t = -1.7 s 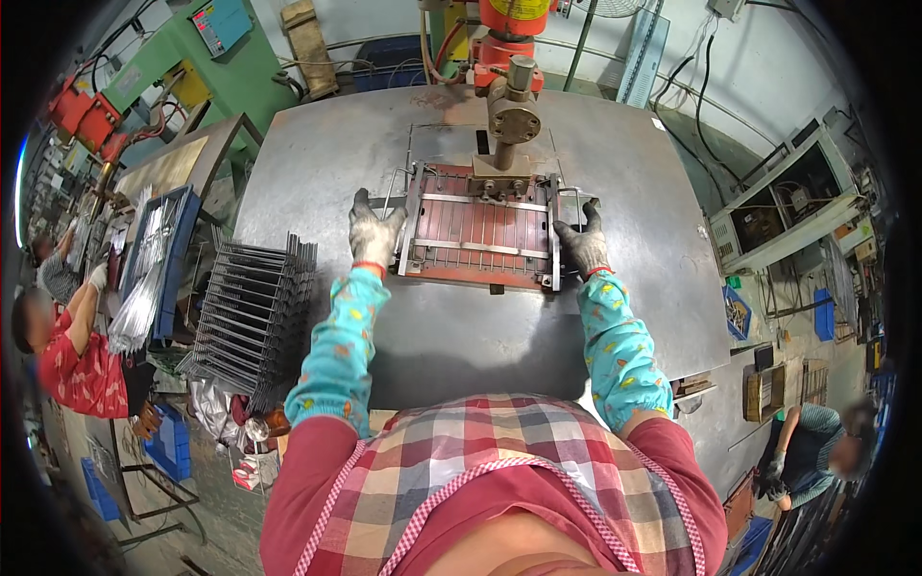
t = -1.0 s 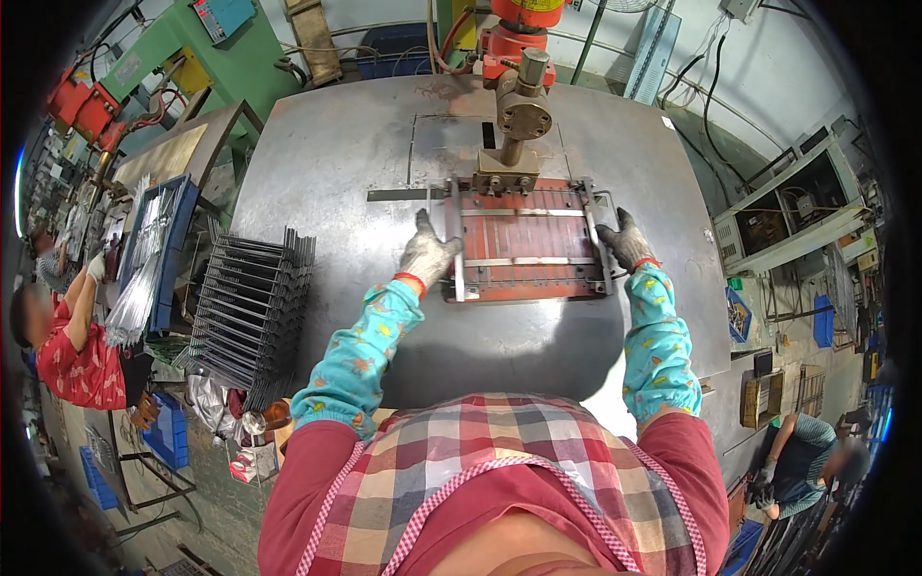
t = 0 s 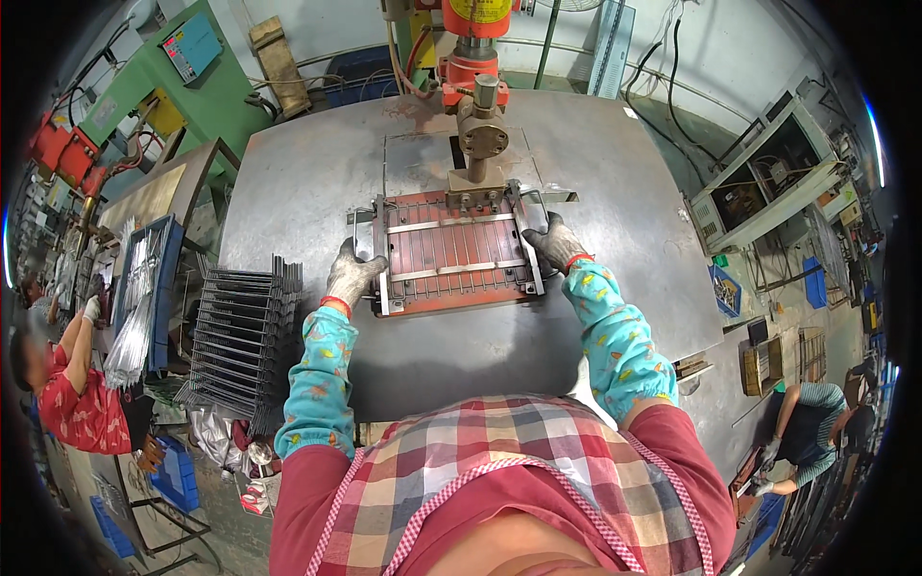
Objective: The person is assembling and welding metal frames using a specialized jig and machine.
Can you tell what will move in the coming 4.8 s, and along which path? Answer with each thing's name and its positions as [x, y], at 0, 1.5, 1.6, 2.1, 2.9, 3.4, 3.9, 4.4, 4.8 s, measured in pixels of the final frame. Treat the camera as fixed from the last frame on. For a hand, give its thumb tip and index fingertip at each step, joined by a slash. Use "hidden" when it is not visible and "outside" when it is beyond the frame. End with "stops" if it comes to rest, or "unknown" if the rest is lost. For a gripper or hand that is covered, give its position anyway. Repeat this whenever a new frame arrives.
red jig plate with handles: [455, 252] [475, 289] [475, 289] [471, 290] [473, 287] [470, 286] [462, 289] [551, 407] [646, 518]
metal bar clamp frame: [455, 248] [652, 267] stops
welded wire rack: [455, 252] [469, 284] [470, 285] [466, 288] [229, 330] [236, 343] [236, 343] hidden hidden
left hand: [383, 260]/[353, 242] [392, 230]/[376, 233] [396, 226]/[381, 231] [427, 270]/[427, 265] [190, 375]/[200, 372] [213, 394]/[213, 406] [353, 290]/[349, 289] [484, 408]/[478, 403] [660, 482]/[651, 485]
right hand: [526, 234]/[552, 214] [613, 267]/[626, 247] [571, 263]/[580, 248] [564, 258]/[565, 248] [566, 254]/[565, 244] [568, 253]/[566, 243] [563, 261]/[564, 263] [626, 431]/[624, 426] [635, 548]/[629, 547]

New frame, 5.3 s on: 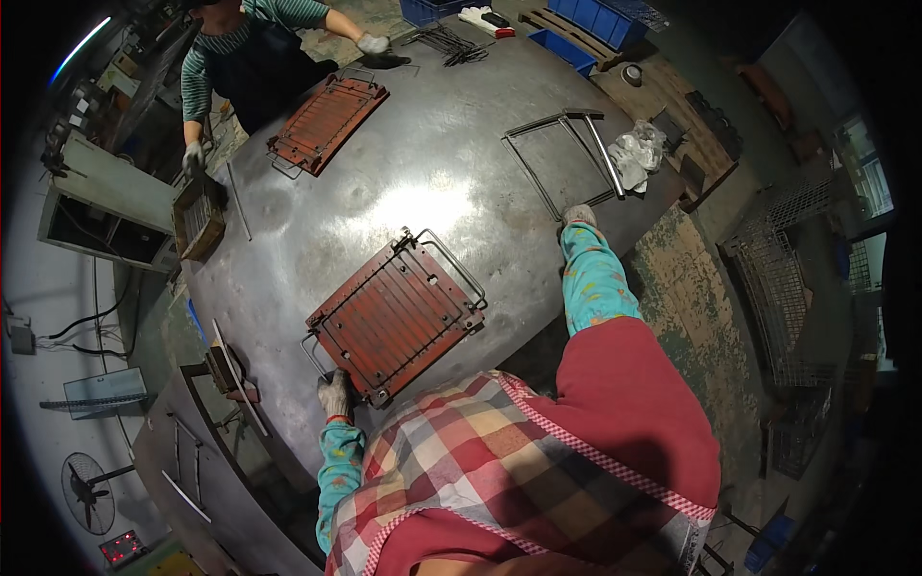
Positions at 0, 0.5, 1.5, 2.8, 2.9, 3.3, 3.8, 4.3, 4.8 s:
red jig plate with handles: [395, 318] [398, 316] [399, 315] [398, 313] [398, 312] [396, 312] [414, 286] [419, 180] [426, 177]
rectangular wire frame: [562, 168] [560, 172] [448, 235] [391, 316] [391, 316] [391, 316] [415, 282] [419, 177] [427, 175]
left hand: [340, 368]/[338, 374] [338, 367]/[337, 374] [347, 359]/[348, 365] [346, 355]/[350, 361] [348, 355]/[352, 360] [355, 365]/[356, 365] [341, 407]/[346, 402] [334, 417]/[339, 413] [332, 413]/[335, 411]
right hand: [561, 207]/[572, 215] [562, 207]/[566, 216] [488, 215]/[484, 220] [445, 249]/[445, 243] [442, 254]/[442, 249] [368, 358]/[369, 338] [372, 368]/[378, 359] [441, 244]/[447, 231] [465, 295]/[467, 280]

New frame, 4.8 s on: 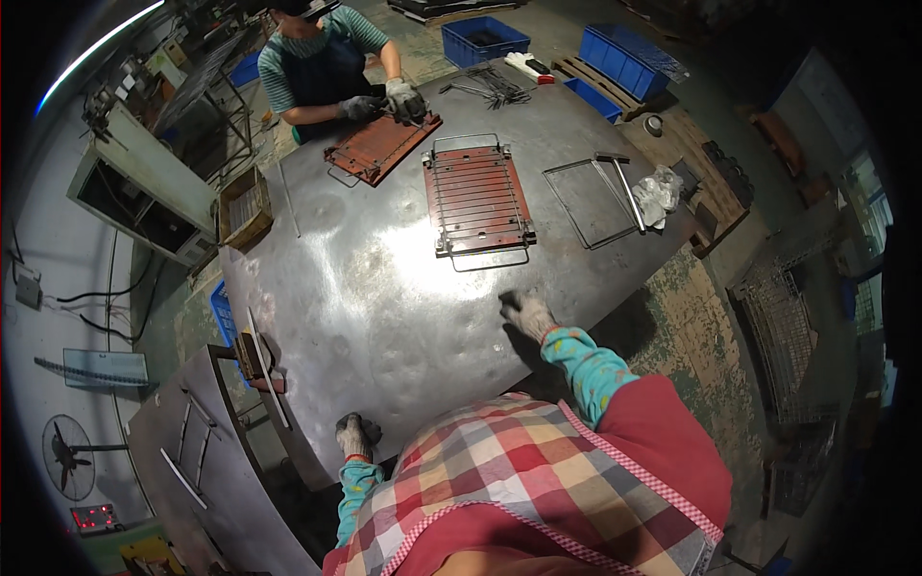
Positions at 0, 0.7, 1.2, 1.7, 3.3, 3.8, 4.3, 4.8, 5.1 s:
left hand: [356, 415]/[359, 414] [598, 321]/[591, 322] [723, 331]/[715, 333] [748, 263]/[743, 268] [602, 135]/[602, 139] stops
right hand: [503, 310]/[506, 296] [621, 478]/[624, 481] [707, 394]/[702, 398] [745, 321]/[742, 325] [618, 125]/[616, 120] [570, 136]/[576, 124] stops

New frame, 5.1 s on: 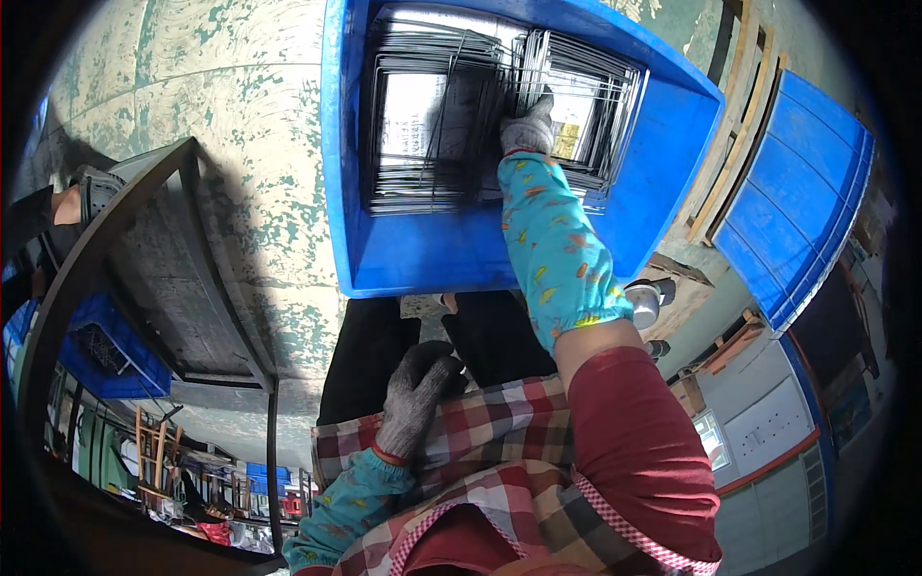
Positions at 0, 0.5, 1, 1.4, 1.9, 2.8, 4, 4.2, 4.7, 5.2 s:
bundle of wire frames: [573, 112] [578, 117] [627, 144] [718, 307] outside outside outside outside outside hidden
left hand: [446, 362]/[446, 348] [448, 361]/[448, 346] [455, 347]/[453, 333] [455, 350]/[446, 336] outside outside [239, 558]/[231, 543] [229, 554]/[221, 537] [184, 523]/[180, 510] [121, 542]/[116, 525]
right hand: [504, 122]/[553, 99] [529, 126]/[551, 120] [586, 152]/[586, 147] [694, 310]/[689, 285] [647, 535]/[656, 519] outside outside outside outside [91, 527]/[87, 518]

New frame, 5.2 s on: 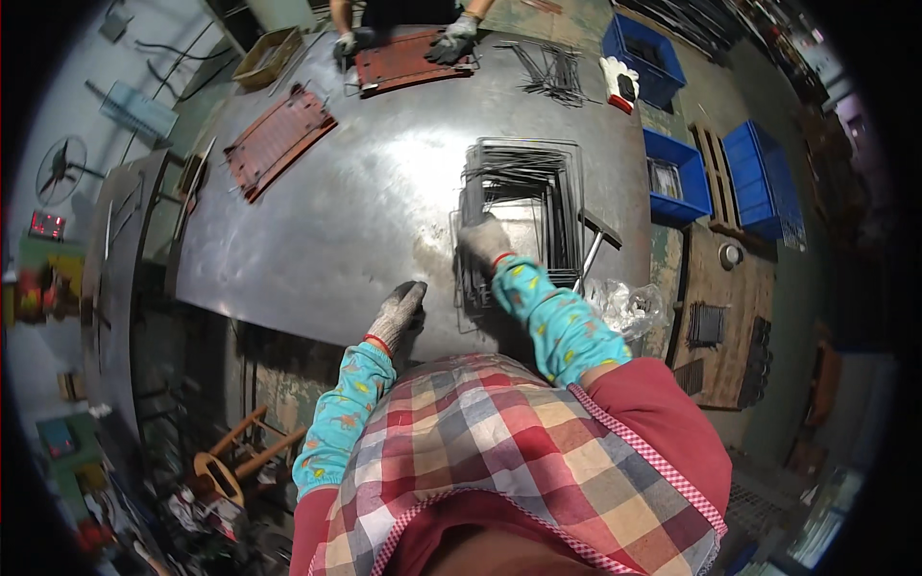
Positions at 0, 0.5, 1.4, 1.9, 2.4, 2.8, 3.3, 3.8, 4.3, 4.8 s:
red jig plate with handles: [279, 141] [279, 141] [279, 141] [279, 141] [279, 141] [279, 141] [324, 148] [284, 216] stops
metal bar clamp frame: [121, 219] [121, 219] [121, 219] [121, 219] [121, 219] [121, 219] [121, 219] [160, 145] [198, 205] [280, 195]
rectangular wire frame: [279, 141] [279, 141] [279, 141] [279, 141] [279, 141] [279, 141] [321, 148] [278, 213] [269, 215] [269, 215]
bundle of wire frames: [521, 223] [511, 194] [518, 182] [528, 201] [473, 193] [398, 285] stops
left hand: [431, 280]/[433, 281] [474, 210]/[453, 205] [485, 180]/[458, 166] [508, 204]/[472, 181] [371, 239]/[370, 243] [225, 282]/[236, 280] [132, 216]/[136, 212] [178, 161]/[178, 170] [209, 273]/[215, 270] [203, 251]/[212, 258]
right hand: [475, 222]/[480, 222] [518, 196]/[554, 160] [564, 186]/[580, 164] [577, 216]/[592, 205] [521, 165]/[536, 152] [275, 180]/[285, 155] [288, 185]/[296, 186] [232, 236]/[246, 223] [222, 205]/[223, 212] [326, 183]/[337, 189]

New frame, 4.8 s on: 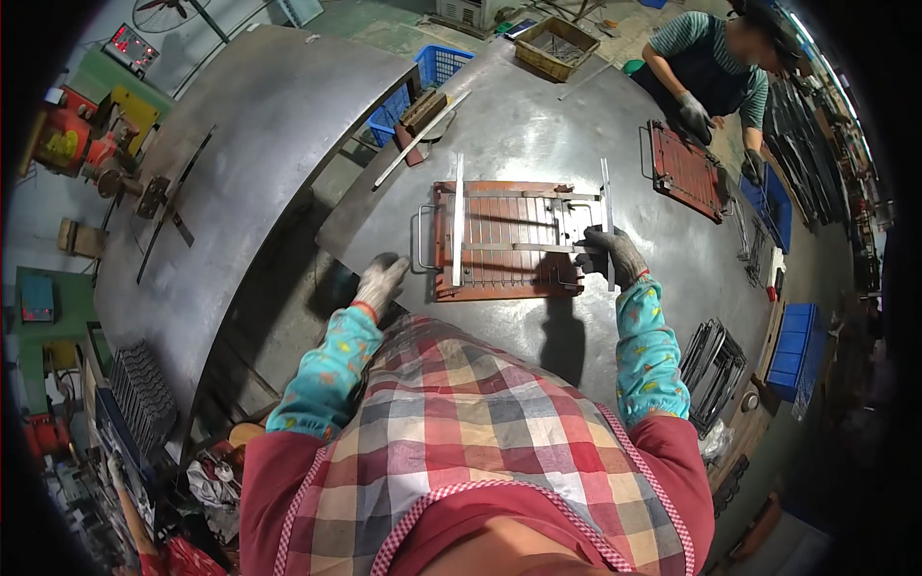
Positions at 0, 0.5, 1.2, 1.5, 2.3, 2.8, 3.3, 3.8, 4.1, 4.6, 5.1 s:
red jig plate with handles: [507, 240] [507, 240] [506, 242] [478, 245] [199, 229] [196, 218] [204, 204] [205, 200] [207, 201] [186, 237] [178, 236]
metal bar clamp frame: [530, 222] [519, 237] [510, 240] [476, 243] [189, 229] [184, 218] [191, 204] [192, 200] [194, 201] [174, 235] [167, 236]
rectangular wire frame: [507, 240] [507, 240] [508, 242] [478, 246] [193, 230] [189, 219] [196, 206] [197, 201] [199, 202] [179, 236] [172, 236]
left hand: [408, 259]/[405, 262] [446, 243]/[427, 245] [448, 246]/[431, 252] [398, 271]/[387, 274] [173, 273]/[177, 282] [167, 261]/[171, 270] [175, 248]/[182, 258] [178, 242]/[183, 254] [180, 243]/[184, 256] [159, 280]/[162, 290] [153, 290]/[158, 292]
right hand: [591, 230]/[589, 234] [569, 244]/[583, 238] [566, 240]/[590, 230] [552, 223]/[574, 216] [226, 170]/[248, 147] [217, 155]/[230, 137] [222, 145]/[242, 133] [224, 140]/[246, 124] [226, 140]/[247, 125] [204, 178]/[222, 157] [188, 172]/[197, 139]

